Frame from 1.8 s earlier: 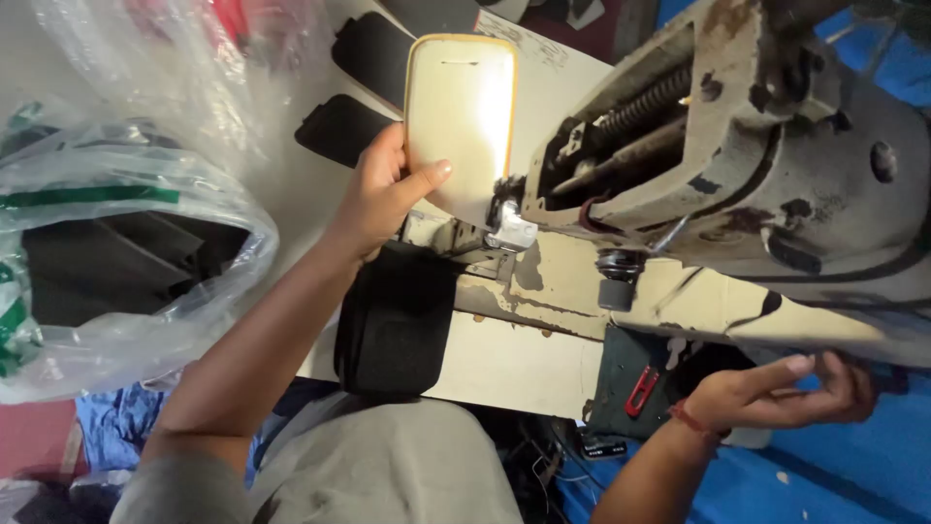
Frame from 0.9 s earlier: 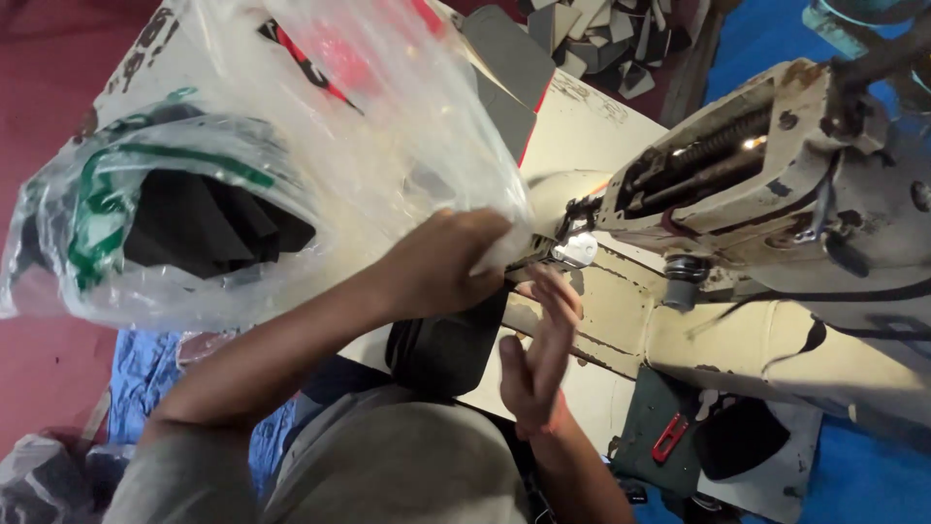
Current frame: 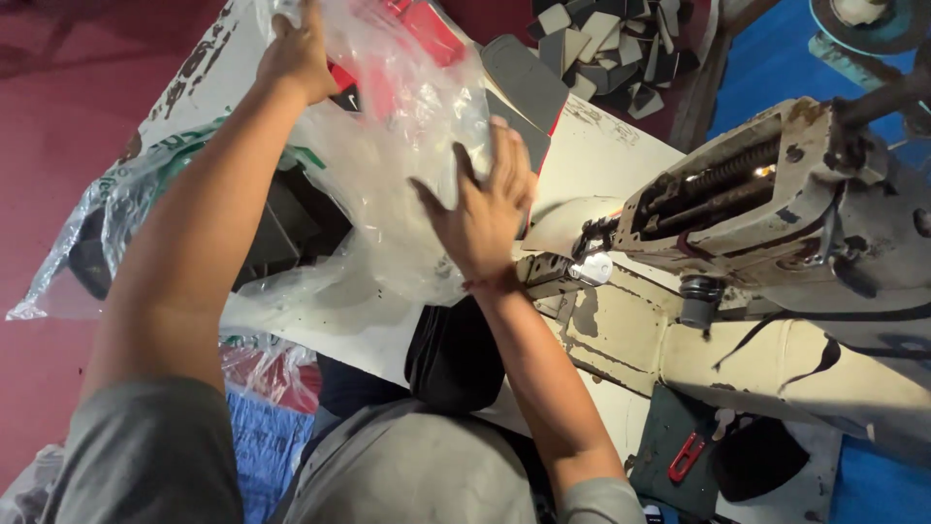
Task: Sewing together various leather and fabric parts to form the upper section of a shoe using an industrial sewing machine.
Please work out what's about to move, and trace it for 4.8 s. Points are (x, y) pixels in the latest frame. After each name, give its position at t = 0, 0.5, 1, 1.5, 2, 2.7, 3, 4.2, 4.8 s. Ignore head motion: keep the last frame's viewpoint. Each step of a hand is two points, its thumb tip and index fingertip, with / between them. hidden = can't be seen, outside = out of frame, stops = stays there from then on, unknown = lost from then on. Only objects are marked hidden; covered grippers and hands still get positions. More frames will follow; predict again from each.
clear plastic bag with red pieces: (400, 146) (402, 148) (402, 157) (425, 147) (409, 148) (419, 151) (448, 158) (456, 154) (464, 150)
left hand: (347, 99)/outside (334, 76)/(344, 43) (352, 120)/(339, 85) (353, 39)/(349, 32) (339, 47)/(317, 46) (359, 17)/(390, 41) (429, 121)/(408, 101) (391, 87)/(435, 86) (395, 98)/(428, 101)
right hand: (414, 184)/(461, 149) (494, 104)/(514, 104) (528, 108)/(506, 107) (428, 157)/(447, 153) (372, 159)/(427, 101) (395, 155)/(455, 100) (457, 136)/(455, 108) (452, 166)/(459, 183) (444, 179)/(469, 159)

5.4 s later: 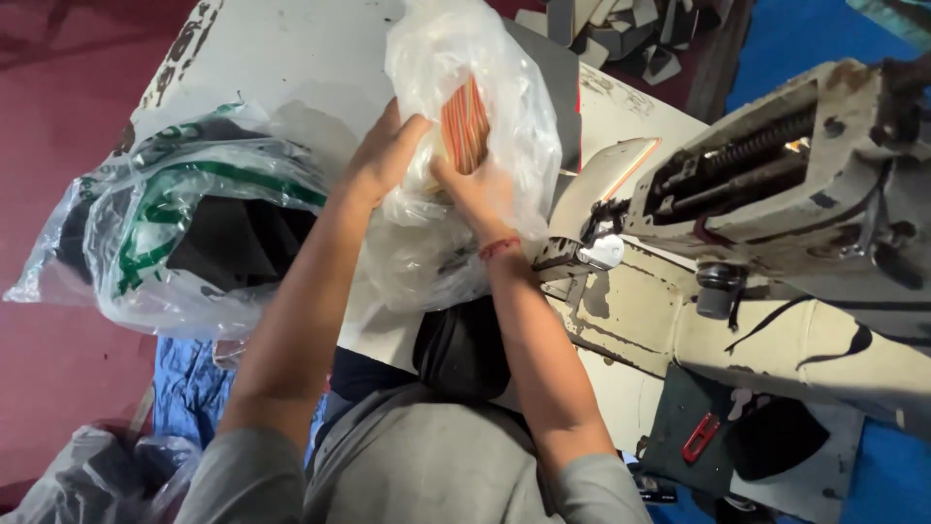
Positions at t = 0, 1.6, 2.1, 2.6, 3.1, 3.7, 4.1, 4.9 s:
clear plastic bag with red pieces: (465, 146) hidden (303, 182) hidden hidden (203, 409) (201, 401) (316, 407)
green-printed plastic bag of dark foam pieces: (189, 226) (189, 226) (189, 226) (189, 226) (189, 226) (189, 226) (189, 226) (320, 228)
stack of cream lining pieces: (461, 131) (468, 294) (673, 364) (622, 327) (561, 339) (612, 379) stops
cream shoe tongue piece with tan edge: hidden hidden hidden (610, 329) (563, 343) (615, 372) stops
right hand: (445, 162)/(476, 148) (521, 409)/(536, 284) (626, 374)/(657, 310) (621, 355)/(677, 333) (553, 385)/(596, 347) (515, 408)/(536, 374) (525, 392)/(546, 363) (460, 395)/(500, 332)

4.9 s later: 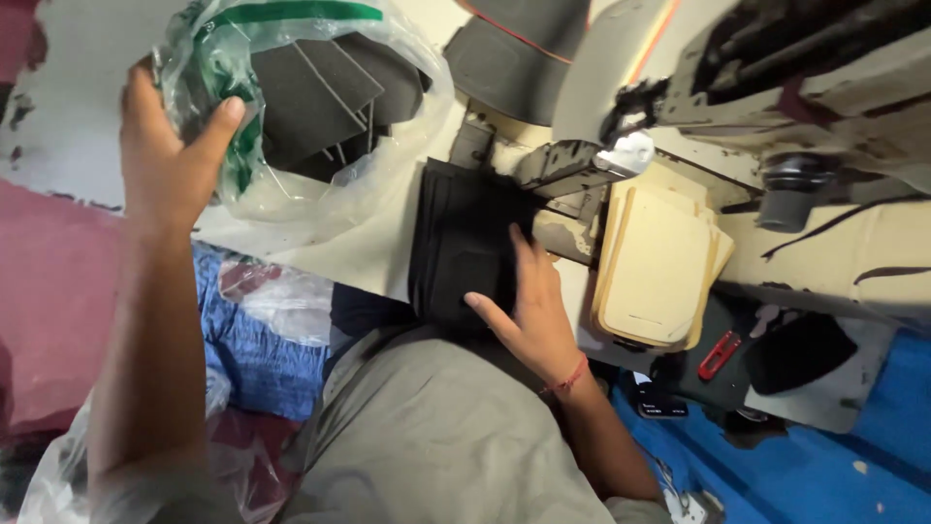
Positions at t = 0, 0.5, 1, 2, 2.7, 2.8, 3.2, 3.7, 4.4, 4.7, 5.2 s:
green-printed plastic bag of dark foam pieces: (305, 109) (325, 128) stops
black fabric tongue piece: (473, 245) (473, 245) (473, 245) (496, 256) hidden hidden hidden hidden hidden hidden hidden
cream shoe tongue piece with tan edge: (658, 266) (658, 266) (658, 266) (664, 269) (527, 285) (524, 283) (521, 285) (528, 273) (533, 223) (536, 217) (541, 202)
left hand: (234, 114)/(166, 61) (449, 263)/(440, 220) (486, 281)/(469, 216) (484, 249)/(484, 223) (491, 260)/(513, 240) (498, 268)/(514, 244) (498, 270)/(510, 253) (502, 260)/(511, 243) (514, 193)/(522, 178) (520, 181)/(530, 168) (524, 167)/(534, 156)
right hand: (472, 298)/(519, 228) (648, 315)/(698, 295) (623, 316)/(699, 288) (696, 308)/(717, 305) (564, 325)/(588, 310) (559, 327)/(584, 312) (557, 327)/(584, 315) (580, 313)/(591, 296) (586, 279)/(580, 275) outside outside

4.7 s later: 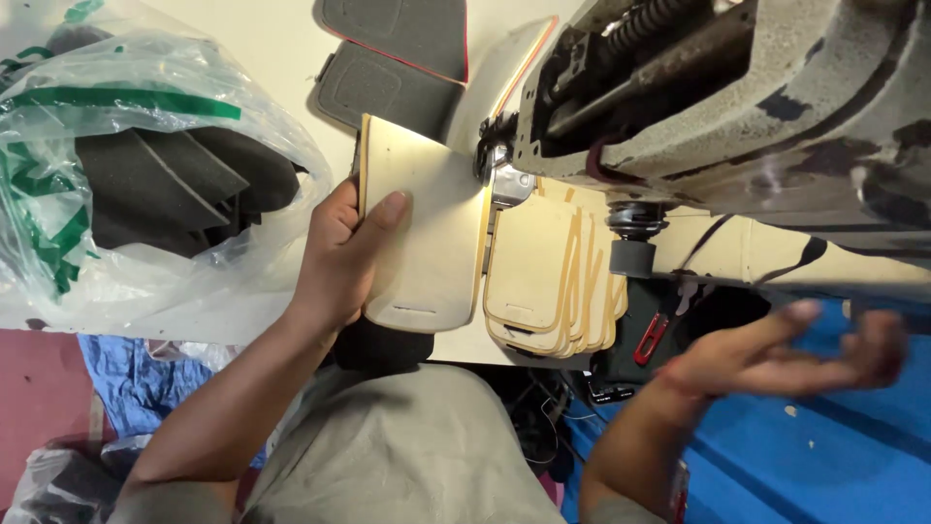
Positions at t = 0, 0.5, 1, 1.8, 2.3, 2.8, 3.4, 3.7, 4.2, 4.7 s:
cream shoe tongue piece with tan edge: (425, 230) (427, 214) (427, 211) (426, 195) (432, 154) (440, 111) (406, 160) (399, 193) (401, 202) (405, 189)
left hand: (399, 197)/(414, 179) (401, 182)/(416, 166) (399, 186)/(414, 168) (412, 241)/(420, 213) (422, 196)/(437, 181) (425, 141)/(440, 119) (406, 171)/(411, 163) (410, 221)/(407, 186) (426, 226)/(425, 215) (430, 204)/(431, 195)
right hand: (800, 308)/(849, 308) (813, 303)/(865, 296) (474, 312)/(460, 309) (477, 296)/(453, 302) (484, 257)/(462, 268) (491, 214)/(467, 228) (463, 284)/(446, 281) (456, 304)/(442, 303) (443, 313)/(432, 311) (446, 314)/(435, 312)

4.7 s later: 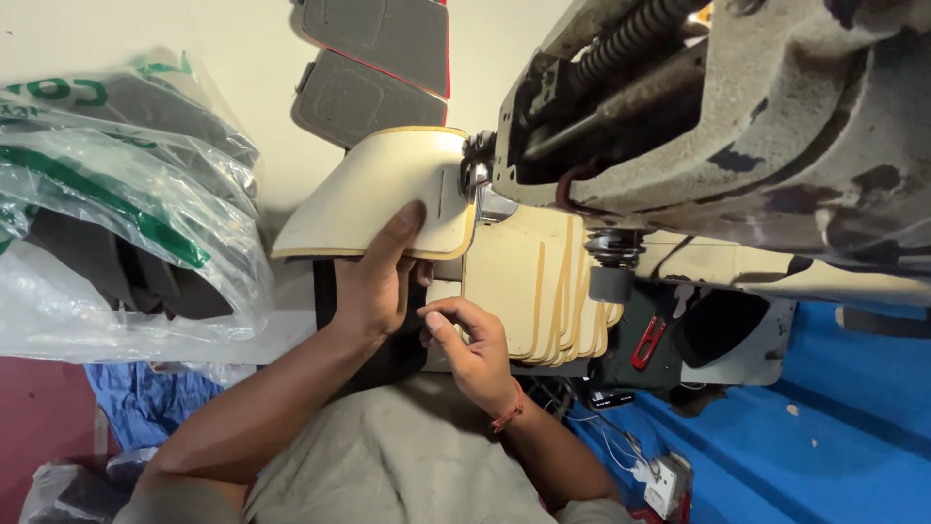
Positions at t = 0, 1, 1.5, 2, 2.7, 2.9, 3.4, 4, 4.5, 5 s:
cream shoe tongue piece with tan edge: (384, 196) (402, 179) (401, 171) (420, 237) (420, 200) (420, 189) (418, 152) (414, 95) (425, 66) (431, 126)
left hand: (411, 211)/(413, 201) (398, 203)/(446, 251) (435, 316)/(418, 289) (410, 229)/(404, 180) (411, 225)/(389, 176) (410, 228)/(358, 153) (409, 188)/(350, 103) (404, 117)/(343, 28) (413, 86)/outside (401, 269)/(377, 207)
right hand: (433, 319)/(422, 317) (466, 304)/(459, 298) (472, 300)/(463, 291) (471, 320)/(446, 309) (471, 309)/(459, 311) (470, 300)/(455, 307) (471, 266)/(458, 287) (799, 299)/(826, 295) (771, 288)/(832, 290) (502, 306)/(554, 235)

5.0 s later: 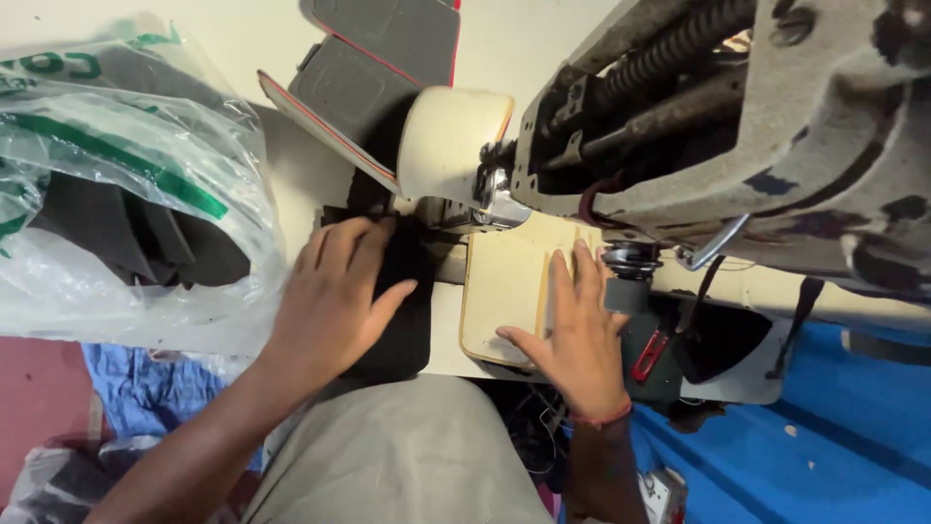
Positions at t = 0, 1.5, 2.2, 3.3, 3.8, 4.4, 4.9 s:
cream shoe tongue piece with tan edge: (509, 291) (422, 329) (411, 318) (416, 285) (412, 269) (423, 245) (424, 233)
left hand: (412, 284)/(392, 223) (379, 290)/(403, 267) (394, 287)/(393, 253) (400, 267)/(410, 237) (407, 250)/(407, 217) (415, 221)/(421, 191) (413, 206)/(422, 172)
right hand: (509, 322)/(564, 255) (471, 351)/(491, 320) (469, 348)/(491, 317) (472, 326)/(467, 337) (467, 310)/(449, 300) (834, 326)/(885, 327) (787, 334)/(811, 317)

